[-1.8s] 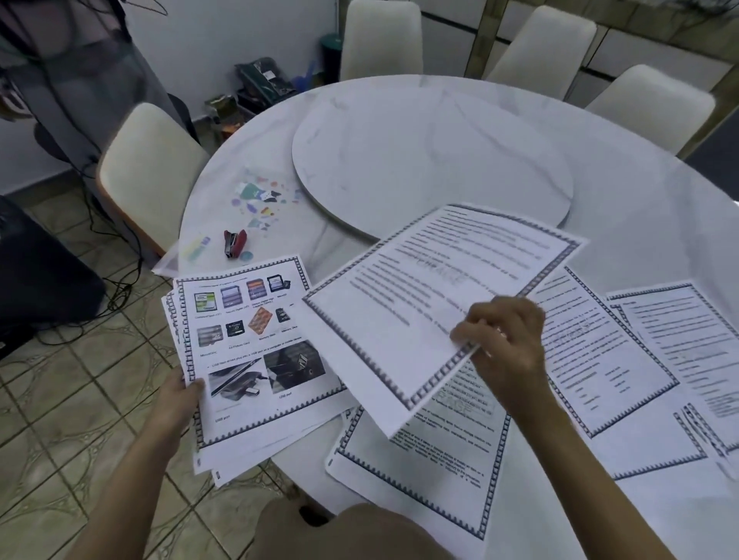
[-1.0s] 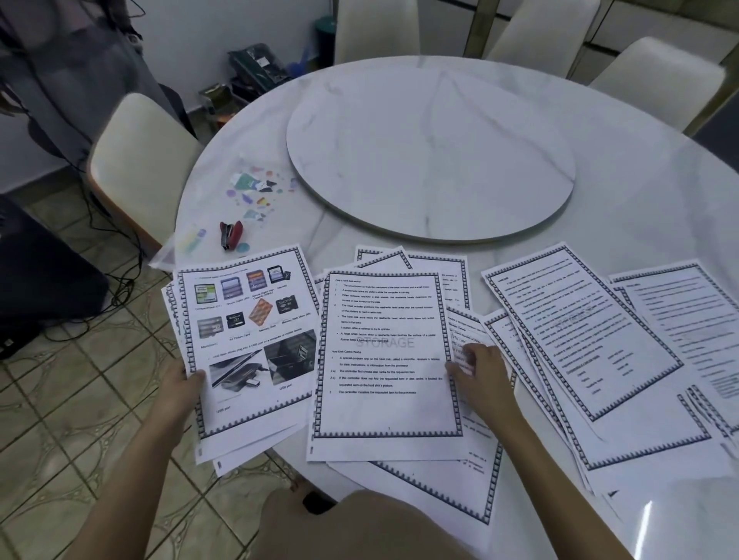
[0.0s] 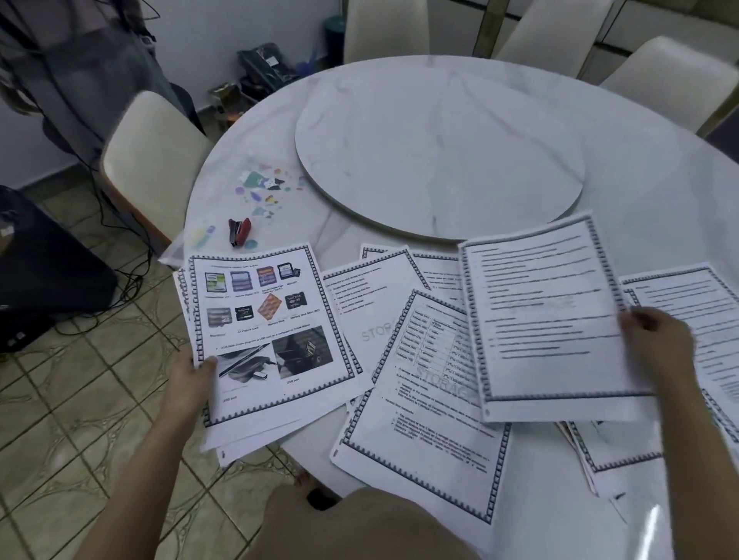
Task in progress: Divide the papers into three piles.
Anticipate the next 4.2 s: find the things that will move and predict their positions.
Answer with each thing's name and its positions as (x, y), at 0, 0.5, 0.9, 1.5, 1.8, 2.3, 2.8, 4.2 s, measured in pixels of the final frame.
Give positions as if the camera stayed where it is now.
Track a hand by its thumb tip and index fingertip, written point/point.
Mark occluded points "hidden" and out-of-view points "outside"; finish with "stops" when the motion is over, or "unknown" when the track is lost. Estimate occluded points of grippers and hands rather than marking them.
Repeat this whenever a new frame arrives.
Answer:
stack of printed sheets with memory card page: (268, 337) (256, 334) (239, 332) (226, 343) (239, 342) (234, 338) (233, 335) (199, 313)
sheet with bulleted and numbered text: (552, 321) (604, 360) stops
mostly blank sheet with short list and STORAGE watermark: (369, 312) (369, 312) (369, 312) (369, 312) (364, 319) (376, 255) (434, 138) (407, 304)
left hand: (210, 355)/(207, 343) (196, 355)/(192, 345) (180, 357)/(177, 342) (163, 367)/(162, 355) (178, 366)/(176, 352) (172, 362)/(170, 346) (169, 361)/(168, 347) (133, 350)/(133, 334)
right hand: (619, 315)/(622, 314) (671, 375)/(687, 381) (543, 319)/(549, 311) (402, 292)/(433, 277) (400, 298)/(420, 288) (426, 213)/(430, 210) (516, 121)/(526, 121) (468, 291)/(467, 285)

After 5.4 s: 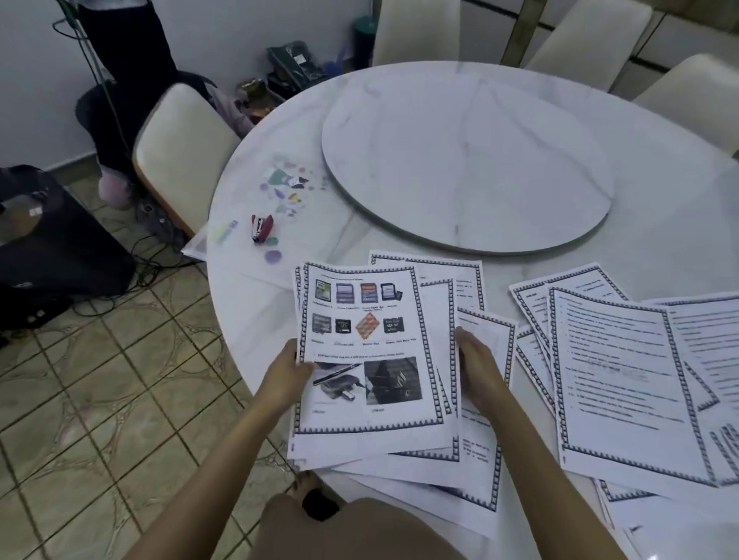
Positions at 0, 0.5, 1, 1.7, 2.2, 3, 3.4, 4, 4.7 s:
stack of printed sheets with memory card page: (369, 356) (392, 357) (428, 266) (398, 287) (326, 342) (320, 340) (281, 330) (273, 336) (269, 307)
sheet with a printed table: (473, 445) (473, 445) (473, 445) (473, 445) (473, 445) (453, 391) (597, 379) (600, 401) (596, 400)
left hand: (309, 360)/(311, 338) (335, 350)/(322, 324) (363, 251)/(353, 225) (338, 313)/(336, 307) (268, 358)/(267, 352) (264, 357)/(265, 346) (231, 356)/(231, 346) (222, 364)/(218, 355) (221, 343)/(222, 331)
right hand: (453, 330)/(436, 333) (448, 334)/(439, 321) (506, 268)/(497, 266) (458, 324)/(449, 331) (475, 377)/(526, 377) (516, 349)/(516, 363) (666, 341)/(666, 353) (658, 368)/(667, 359) (654, 422)/(706, 426)

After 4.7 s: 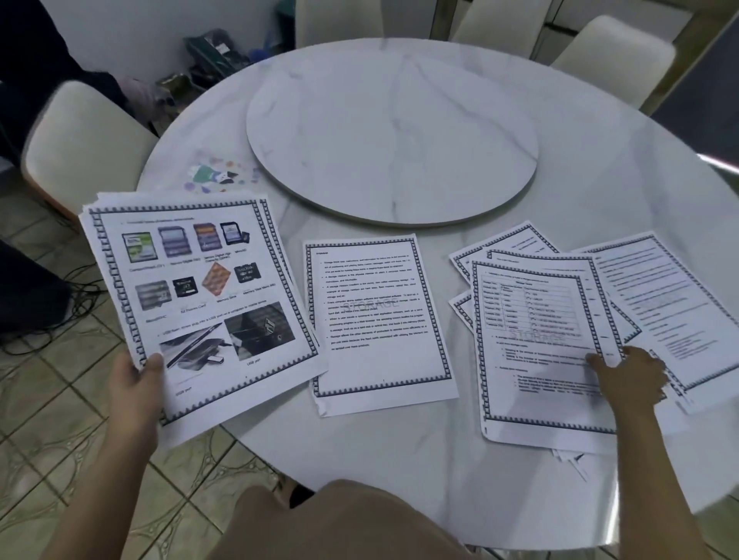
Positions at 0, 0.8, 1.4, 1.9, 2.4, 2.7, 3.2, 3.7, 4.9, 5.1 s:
stack of printed sheets with memory card page: (206, 309) (267, 293) (241, 293) (158, 345) (214, 311) (266, 306) (315, 314) (348, 307) (293, 297) (279, 296)
sheet with bulleted and numbered text: (554, 262) (554, 262) (554, 262) (554, 262) (554, 262) (554, 262) (554, 262) (562, 323) (438, 322) (425, 336)
sheet with a printed table: (539, 349) (546, 350) (558, 296) (408, 329) (401, 332) stops
left hand: (154, 355)/(155, 342) (210, 333)/(213, 312) (196, 351)/(184, 329) (115, 428)/(121, 418) (172, 361)/(176, 354) (222, 348)/(229, 339) (268, 352)/(273, 344) (305, 350)/(307, 336) (247, 357)/(249, 340) (234, 357)/(233, 338)
right hand: (587, 359)/(631, 354) (583, 363)/(610, 363) (603, 310)/(598, 304) (454, 316)/(448, 314) (500, 315)/(498, 305) (589, 355)/(618, 353) (584, 369)/(636, 370) (633, 352)/(627, 351) (468, 335)/(462, 335) (452, 341)/(445, 331)

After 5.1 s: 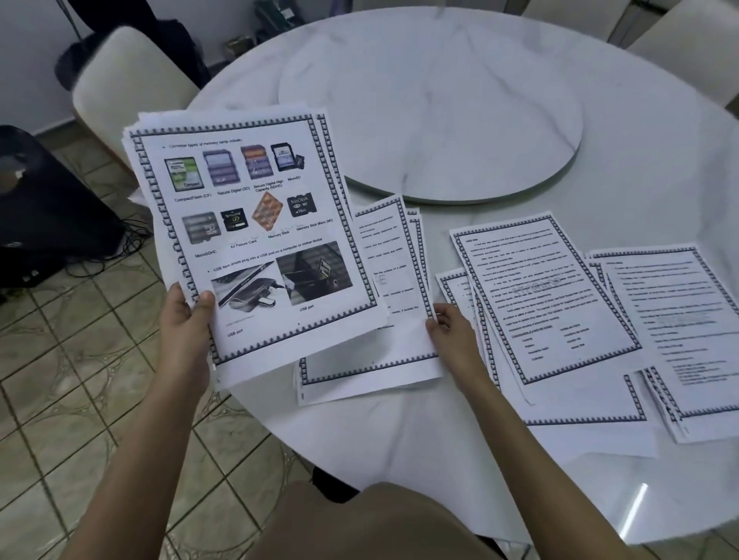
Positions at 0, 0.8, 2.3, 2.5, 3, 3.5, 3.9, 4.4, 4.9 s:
stack of printed sheets with memory card page: (256, 240) (291, 254) (337, 288) (323, 262) (290, 225) (288, 242) (330, 261) (350, 279) (357, 298)
sheet with bulleted and numbered text: (387, 300) (401, 350) (401, 350) (401, 350) (401, 350) (401, 350) (401, 350) hidden hidden
text sheet with two-column list: (543, 298) (543, 298) (551, 282) (569, 262) (445, 273) (401, 286) (401, 286) hidden hidden
half-filled text sheet headed Flash Memory: (572, 404) (572, 404) (572, 404) (572, 404) (572, 404) (572, 404) (572, 404) (549, 329) (643, 282)
left hand: (206, 288)/(206, 270) (239, 288)/(241, 271) (289, 319)/(290, 303) (276, 297)/(279, 284) (245, 270)/(252, 252) (238, 278)/(244, 262) (279, 289)/(283, 276) (299, 303)/(302, 290) (307, 316)/(307, 301)
right hand: (430, 318)/(427, 308) (511, 348)/(523, 329) (649, 313)/(647, 308) (661, 296)/(657, 288) (518, 296)/(517, 290) (472, 300)/(471, 295) (560, 342)/(595, 339) (579, 339)/(590, 339) (691, 292)/(683, 285)

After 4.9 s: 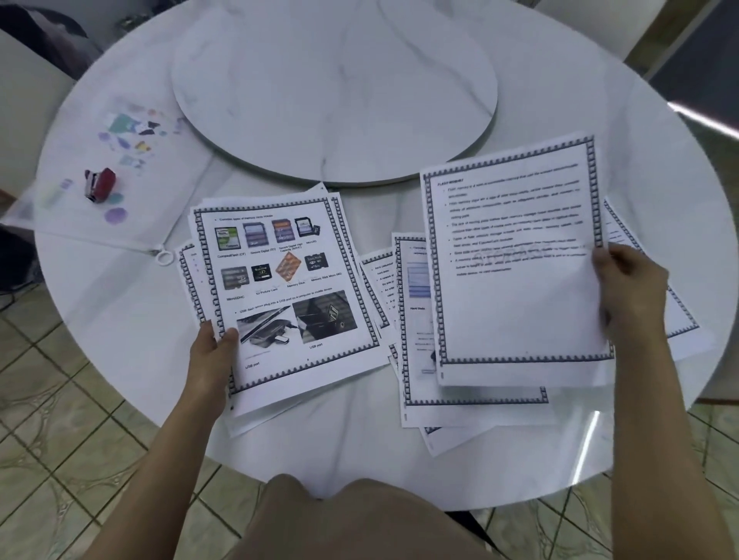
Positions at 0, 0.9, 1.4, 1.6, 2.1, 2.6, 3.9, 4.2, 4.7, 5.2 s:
stack of printed sheets with memory card page: (286, 298) (272, 229) (281, 229) (283, 226) (284, 217) (272, 213) (149, 156) (207, 165) (269, 189) (278, 195)
half-filled text sheet headed Flash Memory: (517, 260) (301, 323) (294, 328) (293, 330) (298, 321) (288, 323) (194, 287) (233, 291) (281, 303) (293, 306)
sheet with hard disk diagram: (420, 318) (420, 318) (420, 318) (453, 322) (511, 283) (529, 280) (202, 285) stops
full sheet of bullet points about RAID: (379, 283) (379, 283) (379, 283) (379, 283) (379, 283) (379, 283) (379, 283) (379, 283) (379, 283) (476, 308)
left hand: (231, 326)/(231, 309) (239, 322)/(241, 313) (231, 324)/(237, 310) (231, 324)/(237, 308) (238, 315)/(242, 299) (227, 325)/(232, 308) (103, 298)/(108, 280) (157, 295)/(165, 278) (221, 302)/(228, 284) (234, 305)/(236, 288)
right hand: (595, 247)/(590, 241) (364, 293)/(359, 294) (491, 304)/(517, 300) (494, 321)/(535, 314) (563, 271)/(565, 271) (572, 267)/(569, 266) (392, 278)/(392, 276) (472, 294)/(478, 288) (490, 316)/(521, 304) (538, 295)/(536, 295)

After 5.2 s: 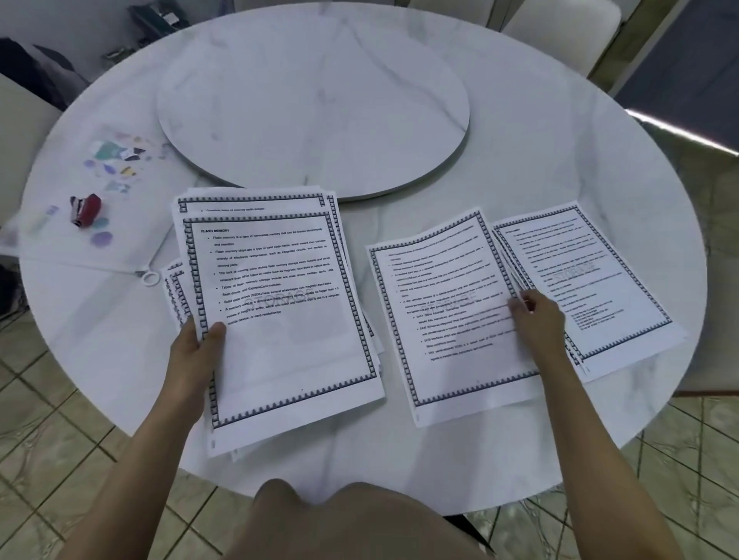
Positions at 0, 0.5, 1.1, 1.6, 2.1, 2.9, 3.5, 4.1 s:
stack of printed sheets with memory card page: (260, 212) (268, 222) (284, 324) (293, 322) (332, 315) (479, 167) (456, 218) (434, 300)
full sheet of bullet points about RAID: (453, 312) (448, 249) (292, 313) (286, 315) (325, 313) (491, 167) (463, 215) (433, 299)
left hand: (218, 321)/(221, 304) (227, 326)/(230, 309) (233, 327)/(241, 317) (251, 313)/(256, 293) (312, 257)/(321, 241) (387, 216)/(370, 188) (377, 270)/(377, 253) (239, 346)/(240, 336)
right hand: (515, 298)/(514, 299) (523, 256)/(516, 255) (373, 302)/(365, 305) (382, 304)/(385, 298) (393, 306)/(373, 319) (543, 223)/(546, 218) (505, 267)/(500, 265) (492, 304)/(491, 301)

